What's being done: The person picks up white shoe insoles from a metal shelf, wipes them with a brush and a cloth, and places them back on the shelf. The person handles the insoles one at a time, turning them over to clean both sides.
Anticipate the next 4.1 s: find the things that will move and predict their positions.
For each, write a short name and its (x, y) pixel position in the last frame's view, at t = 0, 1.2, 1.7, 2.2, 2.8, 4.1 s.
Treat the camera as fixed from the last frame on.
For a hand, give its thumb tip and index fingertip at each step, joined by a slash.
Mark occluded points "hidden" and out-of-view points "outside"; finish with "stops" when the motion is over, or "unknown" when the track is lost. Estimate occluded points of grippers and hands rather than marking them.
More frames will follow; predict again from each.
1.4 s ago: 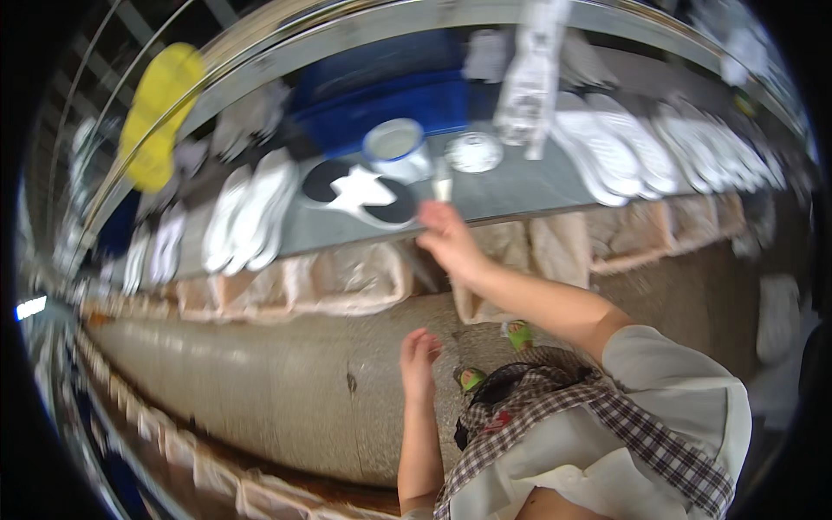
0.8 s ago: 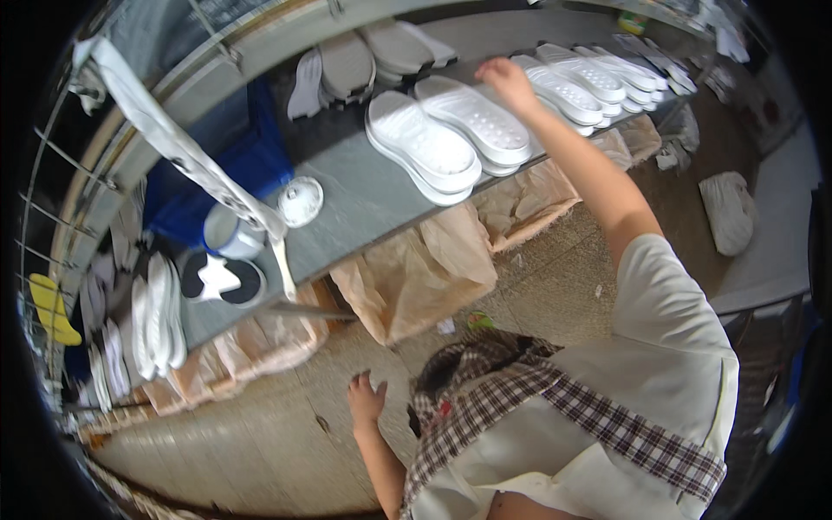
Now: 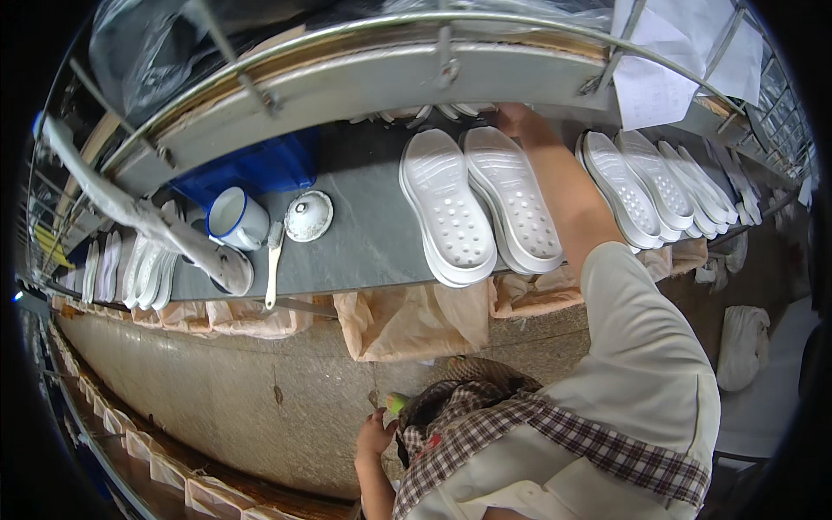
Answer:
stack of white shoe soles: (449, 112) (539, 104) (642, 167) (664, 389) (478, 481) (465, 436)
white sole with black tread: hidden hidden (598, 157) (625, 313) (497, 373) (403, 435)
white sole with black tread: hidden hidden (574, 162) (593, 317) (470, 368) (358, 454)
left hand: (397, 423)/(382, 408) (397, 392)/(388, 374) (446, 359)/(444, 333) (610, 341)/(584, 301) (476, 413)/(475, 376) (361, 458)/(373, 414)
right hand: (480, 87)/(470, 95) (574, 98)/(565, 89) (669, 187)/(653, 181) (670, 399)/(675, 373) (561, 458)/(550, 432) (464, 483)/(479, 428)

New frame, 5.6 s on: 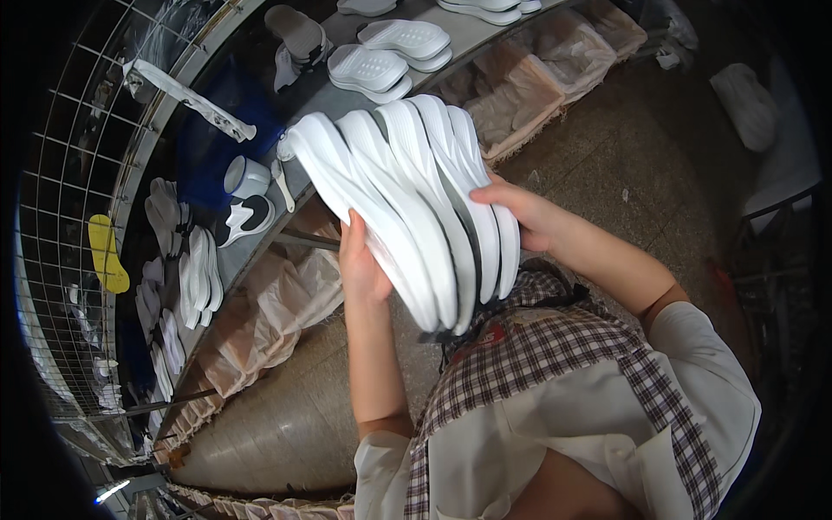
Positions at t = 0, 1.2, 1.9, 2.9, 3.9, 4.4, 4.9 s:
stack of white shoe soles: (455, 201) (477, 228) (481, 229) (489, 226) (497, 228) (497, 218) (488, 171)
white sole with black tread: (397, 224) (436, 221) (442, 221) (453, 218) (456, 217) (447, 212) (419, 205)
white sole with black tread: (364, 227) (393, 201) (403, 202) (409, 199) (411, 201) (407, 205) (376, 213)
left hand: (354, 211)/(370, 190) (378, 190)/(402, 191) (386, 187)/(412, 188) (394, 192)/(420, 191) (399, 192)/(422, 189) (403, 194)/(420, 186) unknown
right hand: (472, 190)/(450, 177) (494, 175)/(457, 218) (498, 177)/(461, 219) (504, 179)/(469, 219) (507, 179)/(473, 218) (510, 176)/(478, 201) (501, 187)/(507, 137)

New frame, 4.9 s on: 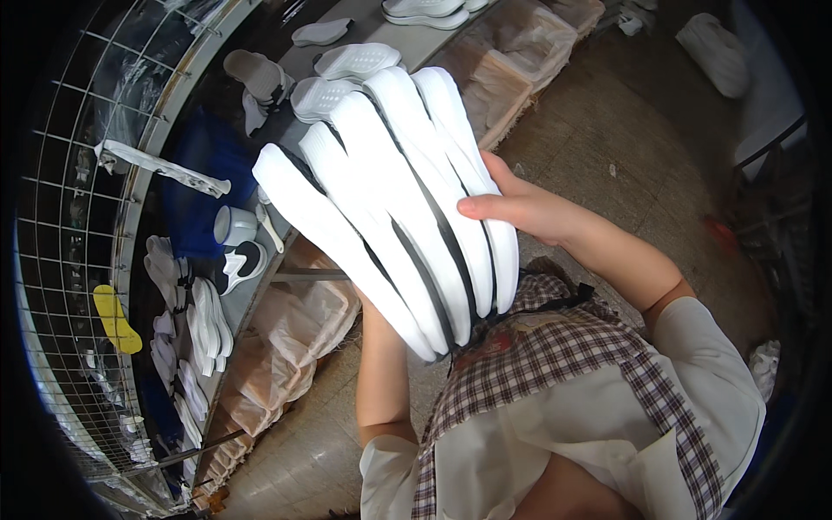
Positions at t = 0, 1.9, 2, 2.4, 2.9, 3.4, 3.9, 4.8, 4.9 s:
stack of white shoe soles: (449, 188) (435, 197) (434, 198) (425, 196) (425, 187) (435, 158) (441, 159) (464, 182) (456, 183)
white sole with black tread: (387, 234) (365, 254) (365, 254) (352, 258) (360, 252) (374, 241) (389, 276) (404, 255) (402, 255)
white sole with black tread: (348, 250) (332, 293) (332, 294) (320, 298) (334, 290) (353, 295) (372, 328) (373, 279) (371, 278)
right hand: (459, 205)/(466, 147) (453, 252)/(469, 174) (452, 253)/(470, 174) (446, 262)/(470, 179) (453, 246)/(468, 160) (462, 230)/(474, 143) (466, 214)/(475, 119) (480, 132)/(450, 140) (481, 127)/(443, 137)

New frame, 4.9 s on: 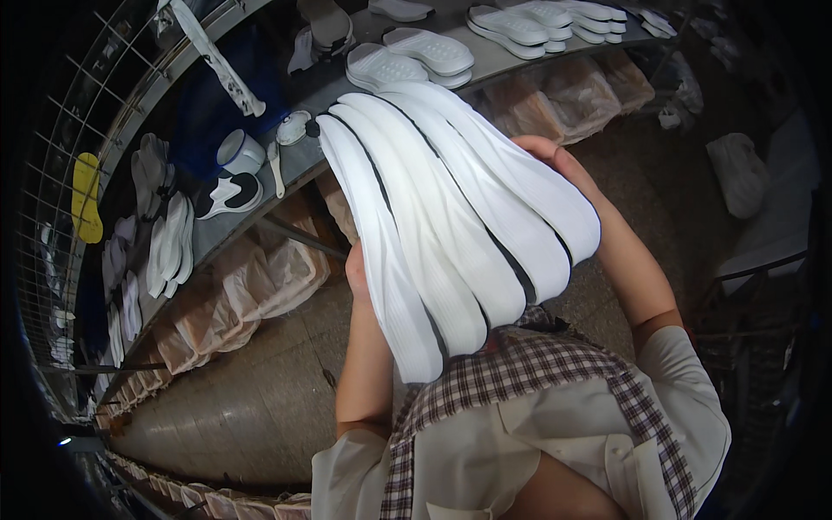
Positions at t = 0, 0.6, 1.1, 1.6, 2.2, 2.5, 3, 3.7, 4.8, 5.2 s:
stack of white shoe soles: (497, 195) (471, 190) (460, 191) (433, 210) (440, 203) (446, 209) (466, 216) (478, 203) (499, 193) (497, 194)
white sole with black tread: (419, 242) (401, 238) (389, 244) (358, 252) (386, 248) (394, 248) (413, 241) (364, 232) (324, 235) (331, 231)
white sole with black tread: (380, 253) (368, 256) (350, 258) (325, 279) (349, 271) (358, 268) (369, 247) (315, 261) (279, 276) (295, 270)
left hand: (366, 232)/(397, 211) (357, 233)/(386, 210) (350, 235)/(375, 209) (351, 244)/(376, 216) (347, 260)/(366, 232) (353, 255)/(376, 228) (345, 223)/(373, 212) (318, 230)/(374, 192) (269, 245)/(326, 181) (281, 241)/(331, 189)
right hand: (546, 155)/(502, 150) (529, 182)/(481, 151) (520, 192)/(469, 151) (507, 231)/(453, 167) (496, 242)/(459, 170) (474, 259)/(465, 173) (465, 238)/(460, 177) (524, 215)/(487, 178) (546, 223)/(509, 182) (543, 225)/(506, 184)

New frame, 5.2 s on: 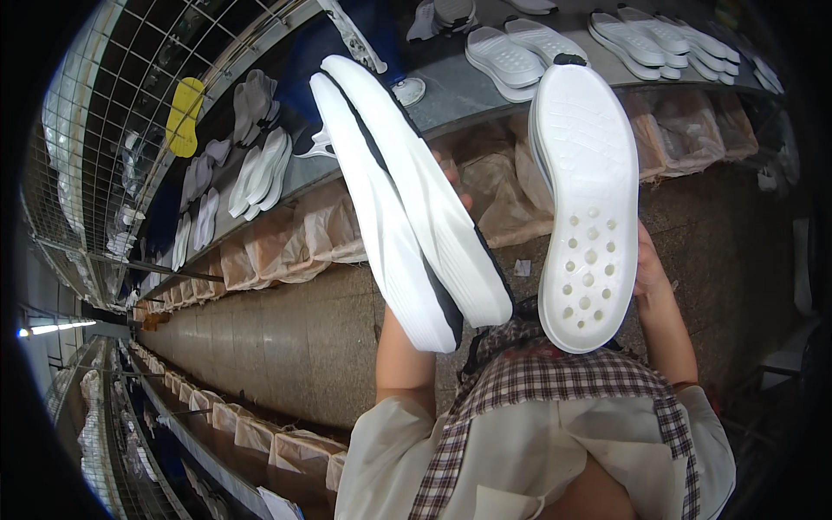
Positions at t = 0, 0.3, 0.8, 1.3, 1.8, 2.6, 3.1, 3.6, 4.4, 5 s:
stack of white shoe soles: (588, 205) (576, 212) (583, 221) (581, 228) (564, 230) (430, 381) (445, 342) (444, 333) (448, 355) (469, 363)
white sole with black tread: (426, 198) (445, 198) (456, 211) (390, 248) (414, 234) (461, 107) (441, 92) (472, 46) (391, 174) (414, 230)
white sole with black tread: (383, 224) (406, 221) (411, 231) (397, 244) (386, 254) (436, 156) (419, 150) (431, 152) (409, 121) (428, 145)
left hand: (378, 195)/(435, 159) (395, 200)/(455, 165) (410, 201)/(465, 175) (411, 214)/(443, 173) (382, 226)/(400, 198) (411, 154)/(407, 132) (380, 150)/(396, 117) (402, 152)/(380, 131) (386, 184)/(397, 149) (434, 214)/(427, 185)
right hand: (621, 248)/(598, 199) (617, 247)/(592, 202) (621, 256)/(596, 211) (619, 262)/(594, 219) (617, 274)/(584, 210) (468, 386)/(444, 336) (545, 154)/(519, 137) (601, 114)/(568, 99) (558, 323)/(559, 329) (540, 316)/(546, 324)

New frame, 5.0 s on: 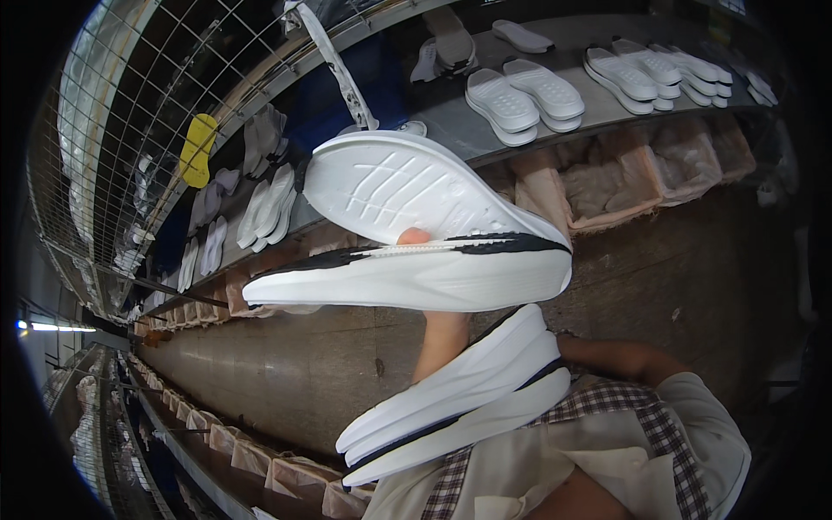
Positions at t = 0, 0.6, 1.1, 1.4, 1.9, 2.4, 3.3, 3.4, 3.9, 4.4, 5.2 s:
stack of white shoe soles: (458, 396) (462, 396) (469, 394) (464, 390) (463, 392) (469, 392) (428, 411) (414, 406) (351, 397) (314, 395) (387, 365)
white sole with black tread: (410, 276) (421, 283) (552, 280) (550, 282) (542, 290) (459, 194) (337, 252) (293, 252) (262, 208) (283, 189) (307, 176)
white sole with black tread: (422, 198) (407, 200) (445, 175) (444, 165) (442, 168) (466, 149) (451, 306) (424, 307) (304, 305) (273, 303) (361, 251)
thin red-handled brush: hidden hidden (595, 373) (585, 382) (574, 382) (715, 300) (523, 252) (480, 265) (419, 205) (385, 172) hidden
left hand: (427, 262)/(422, 234) (408, 260)/(403, 221) (427, 235)/(440, 197) (424, 229)/(442, 194) (425, 229)/(449, 198) (453, 216)/(433, 182) (374, 266)/(360, 250) (357, 274)/(344, 257) (301, 313)/(288, 303) (270, 315)/(249, 313) (322, 248)/(345, 213)
right hand: (537, 352)/(543, 359) (589, 310)/(594, 307) (591, 302)/(580, 291) (590, 300)/(579, 290) (586, 305)/(573, 291) (689, 293)/(669, 266) (485, 258)/(486, 239) (448, 278)/(457, 253) (371, 196)/(386, 190) (374, 180)/(390, 171) (535, 369)/(547, 371)

